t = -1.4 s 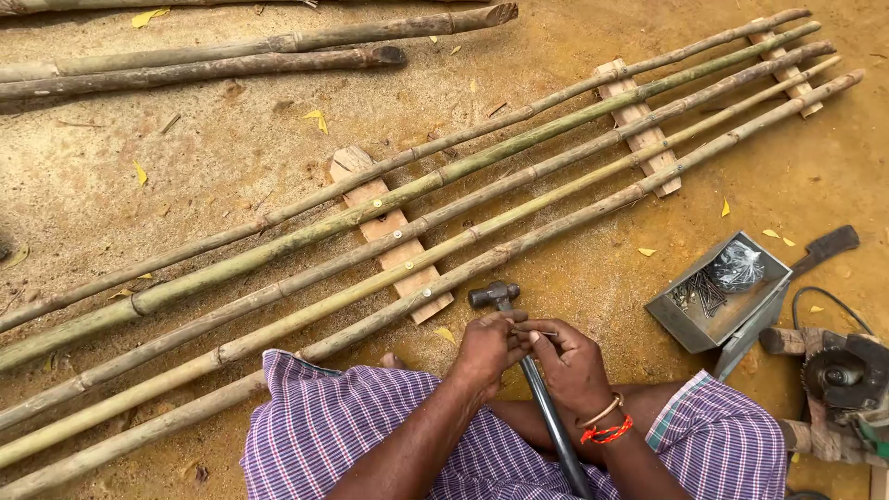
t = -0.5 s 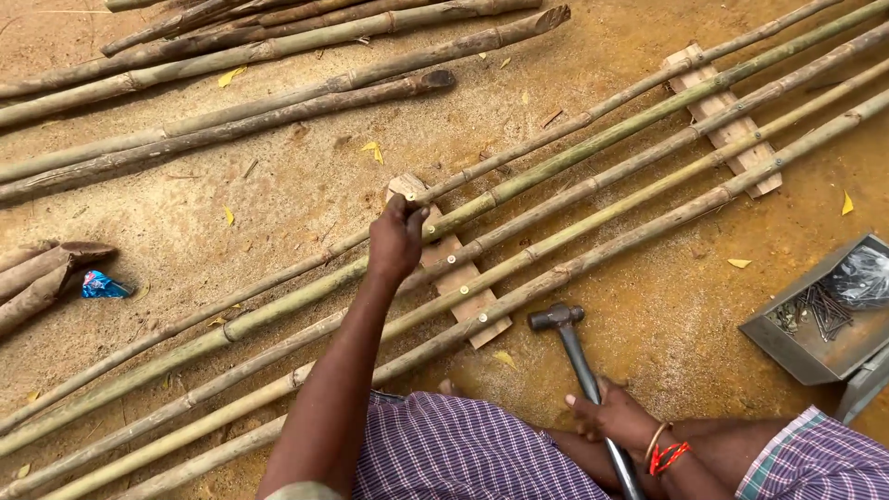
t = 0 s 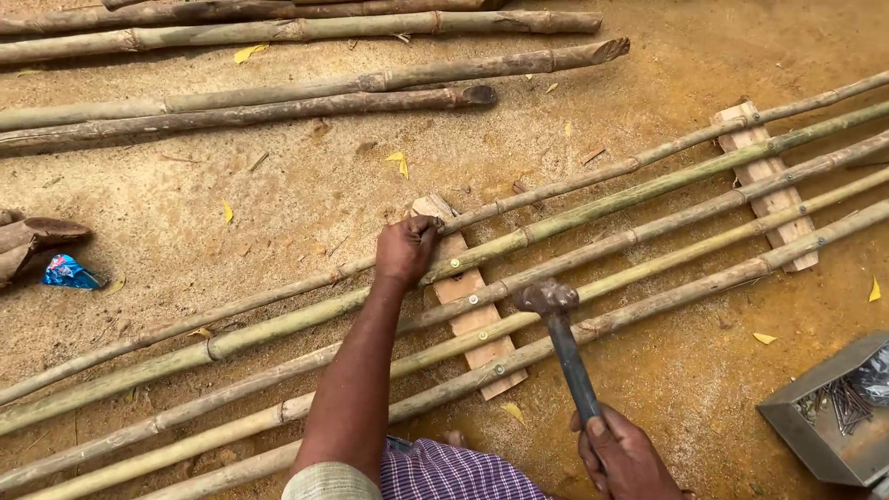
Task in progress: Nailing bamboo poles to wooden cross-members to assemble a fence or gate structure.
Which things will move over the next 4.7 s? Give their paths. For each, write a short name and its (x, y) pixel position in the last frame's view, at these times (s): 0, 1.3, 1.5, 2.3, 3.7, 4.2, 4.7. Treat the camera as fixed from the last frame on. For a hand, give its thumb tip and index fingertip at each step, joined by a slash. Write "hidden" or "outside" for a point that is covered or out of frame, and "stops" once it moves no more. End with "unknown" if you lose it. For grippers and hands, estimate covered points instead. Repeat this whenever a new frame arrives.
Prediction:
ball-peen hammer: (571, 364) (537, 265) (508, 243) (612, 238) (616, 450) (605, 432) (605, 432)
bamboo pole frame with cross-members: (475, 297) (475, 297) (475, 297) (475, 297) (475, 297) (575, 260) (612, 252)
left hand: (434, 224)/(433, 244) (391, 237)/(375, 192) (390, 230)/(371, 188) (390, 241)/(372, 196) unknown
right hand: (593, 418)/(577, 429) (513, 322)/(515, 325) (515, 291)/(508, 314) (541, 304)/(534, 308) outside (410, 412)/(419, 412) (570, 393)/(578, 371)

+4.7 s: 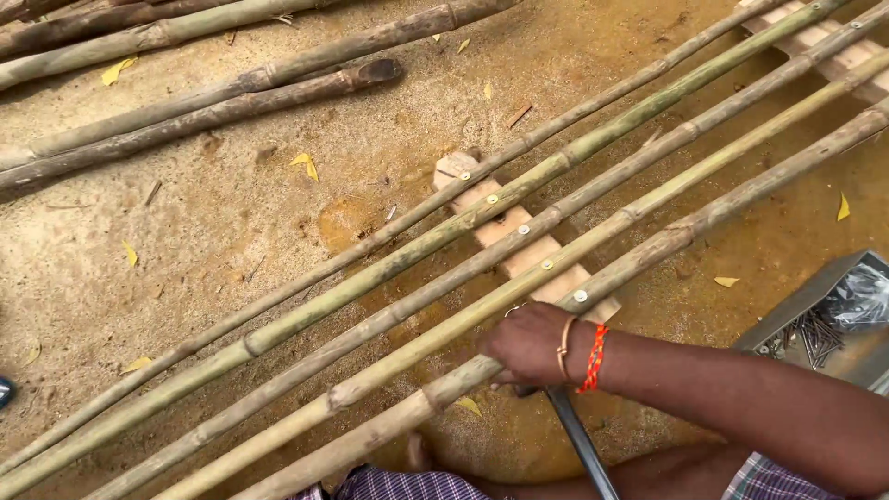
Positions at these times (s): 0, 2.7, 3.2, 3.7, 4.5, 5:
bamboo pole frame with cross-members: (522, 233) (242, 347) (242, 347) (242, 347) (426, 247) (432, 265)
short pale wooden plank: hidden outside outside (553, 402) (428, 302) (425, 287)

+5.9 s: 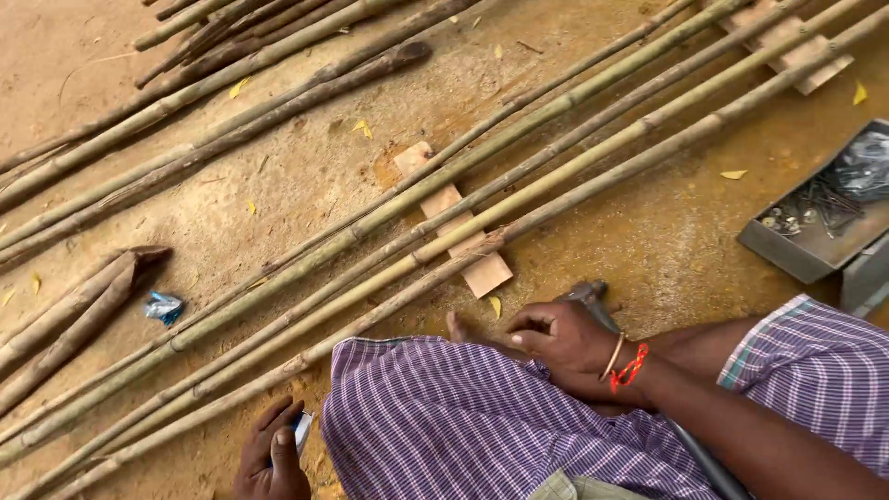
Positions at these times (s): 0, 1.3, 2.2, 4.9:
blue tape measure: (297, 433) (462, 276) (440, 285) hidden
left hand: (301, 425)/(302, 406) (468, 281)/(464, 284) (448, 292)/(445, 301) unknown
right hand: (514, 338)/(508, 330) (712, 136)/(705, 142) (718, 119)/(697, 128) (837, 196)/(839, 190)

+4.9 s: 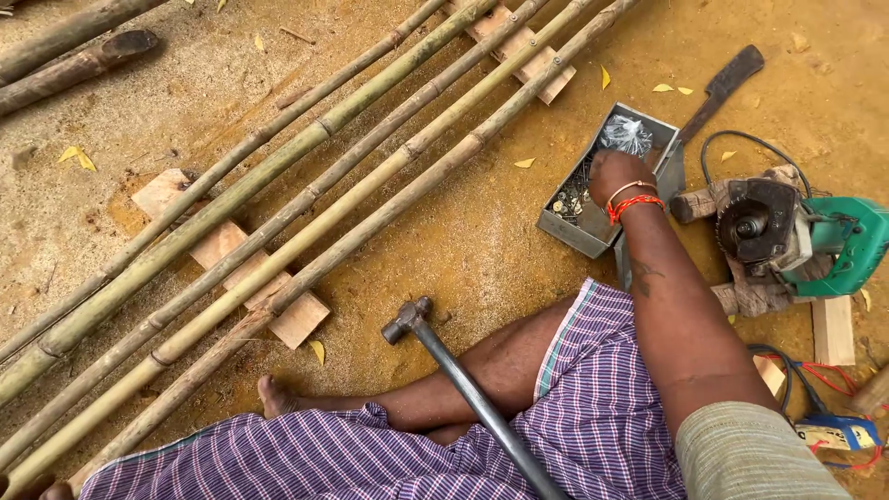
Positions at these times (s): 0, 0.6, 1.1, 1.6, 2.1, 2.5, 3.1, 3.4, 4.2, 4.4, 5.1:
ball-peen hammer: (469, 392) (469, 392) (469, 392) (469, 392) (469, 392) (469, 392) (469, 378) (525, 422) (446, 373) (423, 359) (357, 349)
nail with washer: hidden hidden (528, 214) (372, 369) (366, 379) hidden hidden hidden (245, 311) (264, 320) (274, 325)
right hand: (605, 188)/(606, 181) (574, 201)/(585, 194) (524, 223)/(533, 224) (378, 364)/(375, 361) (365, 385)/(363, 370) (402, 341)/(367, 354) (450, 397)/(464, 376) (510, 481)/(511, 450) (436, 461)/(439, 390) (415, 434)/(412, 405) (361, 412)/(387, 412)

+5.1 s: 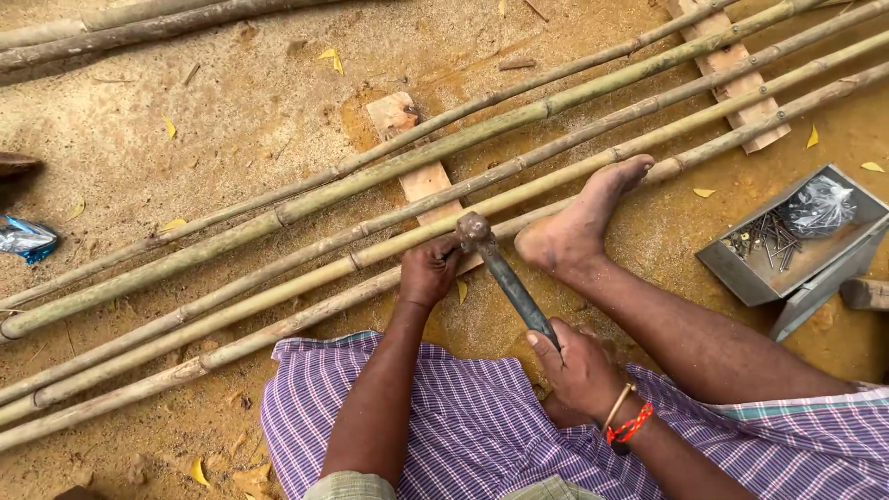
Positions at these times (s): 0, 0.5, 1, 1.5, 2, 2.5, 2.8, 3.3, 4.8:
ball-peen hammer: (517, 294) (509, 295) (539, 294) (669, 298) (768, 316) (580, 275) (529, 305) (566, 323) (566, 323)
left hand: (465, 253)/(466, 244) (394, 268)/(398, 254) (391, 261)/(398, 246) (387, 253)/(397, 245) (388, 256)/(399, 246) (398, 246)/(403, 248) (389, 259)/(396, 238) (382, 248)/(383, 247) (388, 259)/(383, 240)
right hand: (533, 343)/(549, 353) (537, 340)/(546, 341) (555, 351)/(563, 355) (584, 346)/(578, 346) (645, 383)/(614, 342) (561, 342)/(559, 336) (536, 334)/(546, 354) (774, 239)/(767, 238) (754, 246)/(754, 240)

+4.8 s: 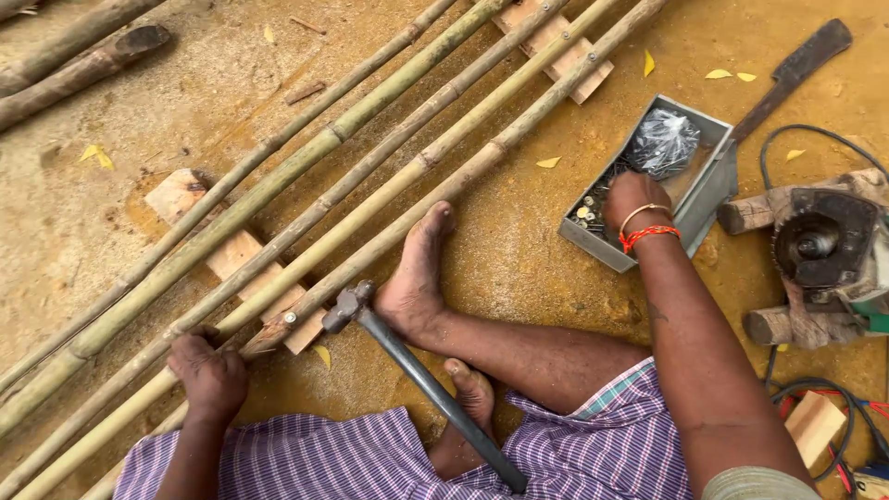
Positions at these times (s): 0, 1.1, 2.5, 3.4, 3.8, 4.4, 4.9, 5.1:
ball-peen hammer: (424, 378) (424, 378) (427, 383) (315, 354) (311, 355) (368, 366) (328, 360) (328, 336)
nail with washer: hidden (372, 477) (265, 287) (284, 291) (289, 287) (282, 283) stops
left hand: (229, 352)/(213, 336) (357, 484)/(376, 430) (269, 290)/(273, 313) (276, 296)/(290, 308) (280, 294)/(292, 305) (253, 331)/(230, 325) (248, 327)/(240, 331) (245, 325)/(237, 330)
right hand: (615, 208)/(616, 200) (372, 487)/(365, 475) (427, 421)/(442, 423) (339, 424)/(356, 404) (328, 422)/(349, 400) (393, 422)/(405, 427) (340, 440)/(348, 423) (339, 389)/(357, 388)

